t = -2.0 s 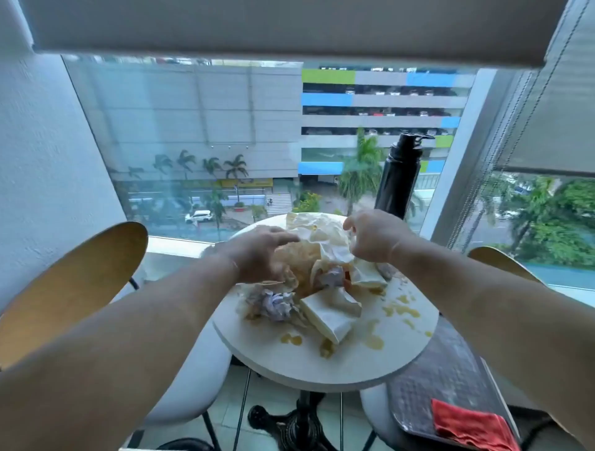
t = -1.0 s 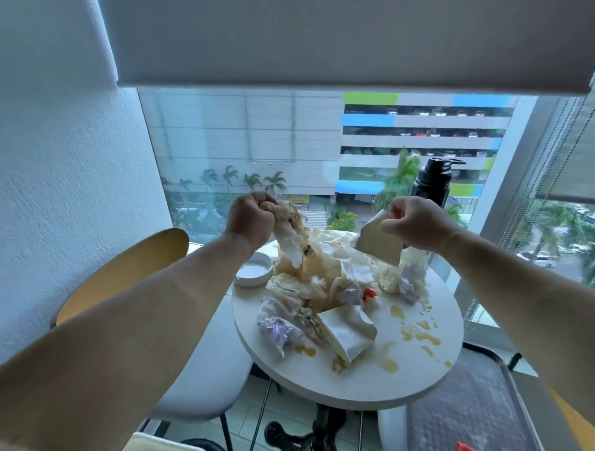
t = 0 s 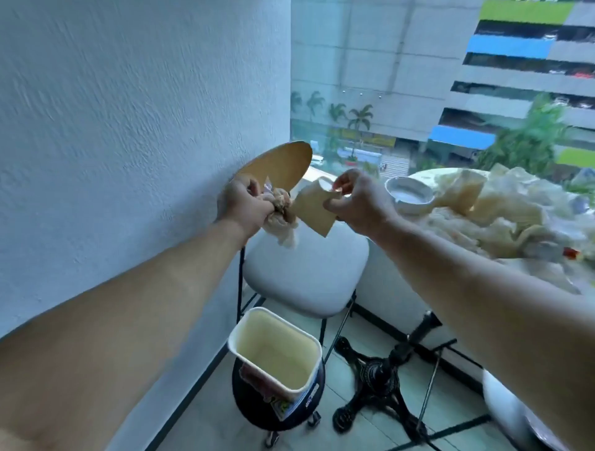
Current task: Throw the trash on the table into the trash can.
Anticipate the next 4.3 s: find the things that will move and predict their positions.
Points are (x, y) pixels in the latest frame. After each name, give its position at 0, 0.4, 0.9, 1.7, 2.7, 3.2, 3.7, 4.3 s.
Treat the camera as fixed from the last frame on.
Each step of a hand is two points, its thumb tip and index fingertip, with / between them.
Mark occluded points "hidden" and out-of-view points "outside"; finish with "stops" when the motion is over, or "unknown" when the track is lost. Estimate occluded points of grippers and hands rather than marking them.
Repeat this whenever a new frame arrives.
brown-stained crumpled tissue: (281, 214) (265, 320) (266, 355) stops
flattened paper cup: (315, 206) (292, 318) (292, 375) stops
large crumpled cream tissue: hidden hidden hidden hidden (572, 214) (556, 220) (584, 163) (577, 144)
small stained tissue wad: hidden hidden hidden hidden outside (594, 231) outside outside
left hand: (270, 203)/(258, 199) (255, 312)/(256, 309) (253, 342)/(255, 339) (259, 241)/(253, 221) (565, 195)/(561, 170) (536, 211)/(563, 209) (542, 152)/(569, 148) (546, 140)/(561, 120)
right hand: (326, 203)/(333, 191) (292, 310)/(294, 299) (303, 336)/(293, 335) (296, 241)/(298, 222) outside outside/(583, 239) outside outside

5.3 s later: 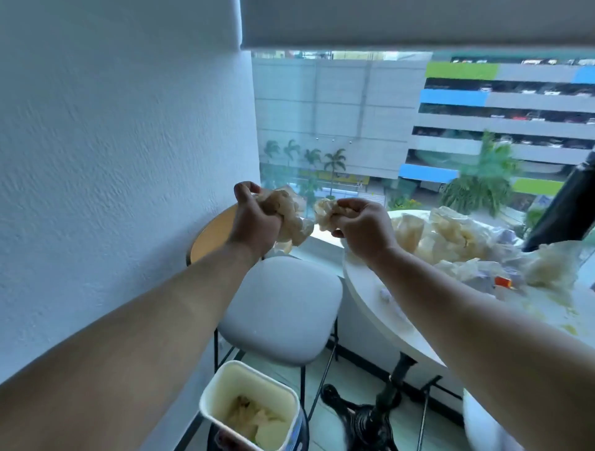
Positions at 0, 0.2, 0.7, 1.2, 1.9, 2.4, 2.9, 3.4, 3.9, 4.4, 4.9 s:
large crumpled cream tissue: (287, 217) (237, 260) (223, 365) (220, 423) (220, 423) (220, 423) hidden hidden hidden hidden hidden
small stained tissue wad: (328, 214) (271, 249) (257, 354) (251, 442) (251, 442) (251, 442) hidden hidden hidden hidden hidden
long crumpled napkin: (394, 283) (394, 283) (394, 283) (394, 283) (394, 283) (394, 283) (394, 283) (410, 291) (429, 247) (423, 236) (372, 241)
red sauce packet with tissue: (503, 282) (503, 282) (503, 282) (503, 282) (503, 282) (503, 282) (503, 282) (485, 293) (509, 248) (509, 245) (445, 239)
left hand: (278, 214)/(261, 196) (227, 251)/(224, 244) (224, 358)/(226, 355) (206, 411)/(222, 394) (211, 324)/(212, 338) (293, 238)/(290, 251) (440, 239)/(436, 239) (411, 295)/(437, 272) (416, 229)/(431, 225) (407, 218)/(419, 223) (348, 239)/(365, 214)
right hand: (333, 223)/(328, 211) (286, 254)/(282, 242) (268, 353)/(268, 357) (267, 400)/(262, 400) (264, 330)/(259, 330) (351, 256)/(343, 250) (500, 260)/(486, 252) (477, 292)/(462, 278) (501, 252)/(514, 267) (519, 265)/(507, 234) (438, 260)/(427, 237)

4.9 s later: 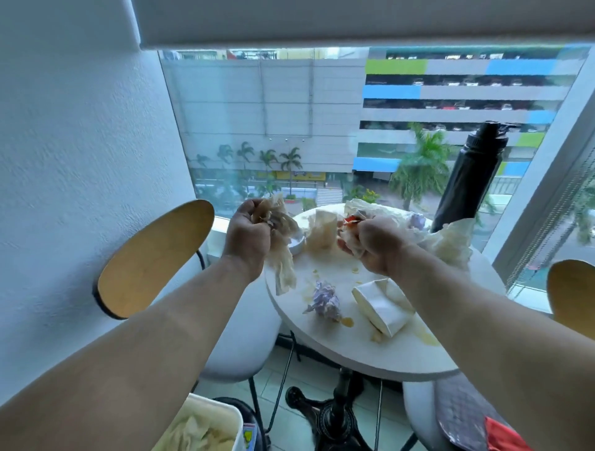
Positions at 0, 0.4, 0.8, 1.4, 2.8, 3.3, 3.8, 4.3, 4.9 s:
long crumpled napkin: (280, 237) (179, 266) (98, 349) (140, 413) outside stops
red sauce packet with tissue: (351, 226) (242, 241) (140, 333) (181, 419) outside stops
small crumpled white tissue: hidden hidden hidden hidden hidden hidden (360, 222) (366, 220) (348, 179)
crumpled white napkin: hidden hidden hidden hidden (366, 223) (366, 223) (366, 223) (388, 234) (413, 197)
left hand: (261, 237)/(274, 209) (167, 252)/(182, 235) (102, 335)/(109, 325) (148, 408)/(140, 406) (156, 282)/(164, 294) (296, 212)/(298, 224) (351, 203)/(355, 202) (355, 211)/(369, 206) (341, 184)/(352, 177)
right hand: (353, 247)/(341, 225) (257, 259)/(253, 240) (170, 323)/(168, 322) (197, 410)/(199, 404) (219, 283)/(214, 284) (351, 232)/(344, 228) (406, 221)/(401, 214) (398, 236)/(392, 228) (451, 201)/(442, 189)

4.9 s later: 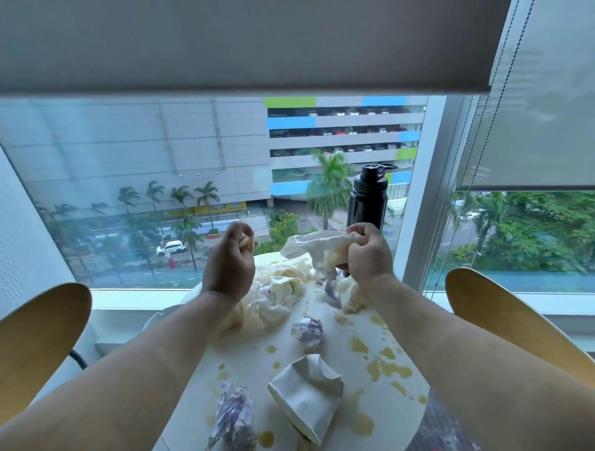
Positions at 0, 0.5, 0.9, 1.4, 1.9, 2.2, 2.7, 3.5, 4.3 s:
small crumpled white tissue: (247, 244) (271, 290) (259, 258) (224, 261) (83, 320) outside outside outside outside
crumpled white napkin: (322, 246) (322, 234) (325, 236) (303, 247) (206, 278) (66, 379) outside outside outside
left hand: (242, 248)/(253, 239) (269, 306)/(269, 307) (240, 257)/(246, 245) (234, 264)/(220, 242) (57, 322)/(59, 307) outside outside outside outside
right hand: (358, 248)/(346, 237) (331, 236)/(338, 245) (338, 247)/(328, 230) (289, 255)/(301, 238) (194, 287)/(199, 270) (48, 402)/(57, 360) outside outside outside

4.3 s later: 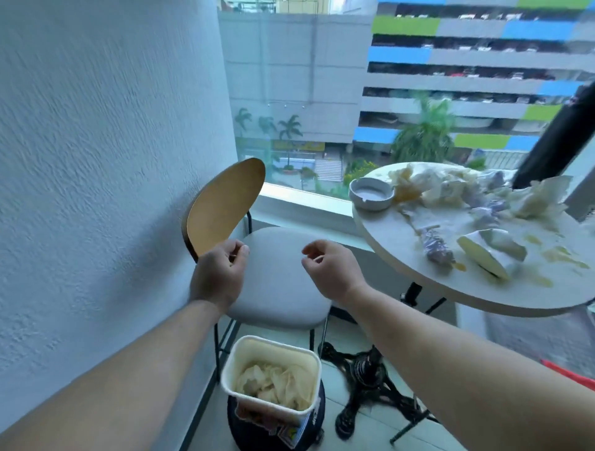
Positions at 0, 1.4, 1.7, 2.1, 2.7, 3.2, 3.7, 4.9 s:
yellowish crumpled tissue: (446, 183) (446, 183) (469, 174) (465, 170) (466, 134) (441, 123) (334, 168) (266, 357)
crumpled lavender-white paper ball: (493, 181) (493, 181) (505, 172) (498, 179) (533, 144) (509, 144) (376, 167) (291, 358)
left hand: (244, 247)/(246, 257) (483, 152)/(485, 152) (479, 169)/(483, 150) (464, 158)/(474, 160) (455, 130)/(465, 132) (448, 140)/(444, 126) (334, 172)/(310, 168) (261, 375)/(264, 364)
right hand: (308, 257)/(303, 253) (538, 168)/(532, 158) (513, 167)/(509, 157) (517, 180)/(502, 171) (533, 144)/(537, 136) (504, 149)/(508, 126) (375, 184)/(378, 164) (300, 351)/(294, 346)

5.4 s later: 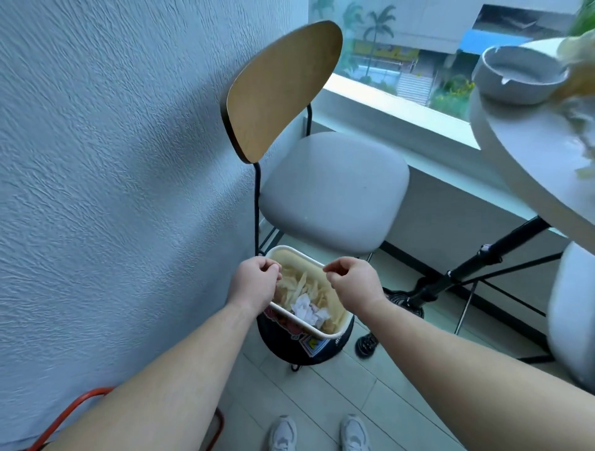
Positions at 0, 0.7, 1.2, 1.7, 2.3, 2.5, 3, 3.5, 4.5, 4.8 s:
sauce-soaked tissue: outside outside outside outside outside outside outside outside (295, 98) (282, 194)
small white ketchup tub: outside outside outside outside outside outside outside outside (363, 76) (324, 179)
left hand: (273, 267)/(281, 273) (281, 132)/(291, 139) (519, 55)/(520, 77) outside outside outside outside outside (294, 100)/(281, 86) (279, 202)/(272, 199)
right hand: (333, 271)/(324, 272) (409, 151)/(386, 138) outside outside outside outside outside outside (374, 78)/(385, 76) (330, 191)/(341, 186)

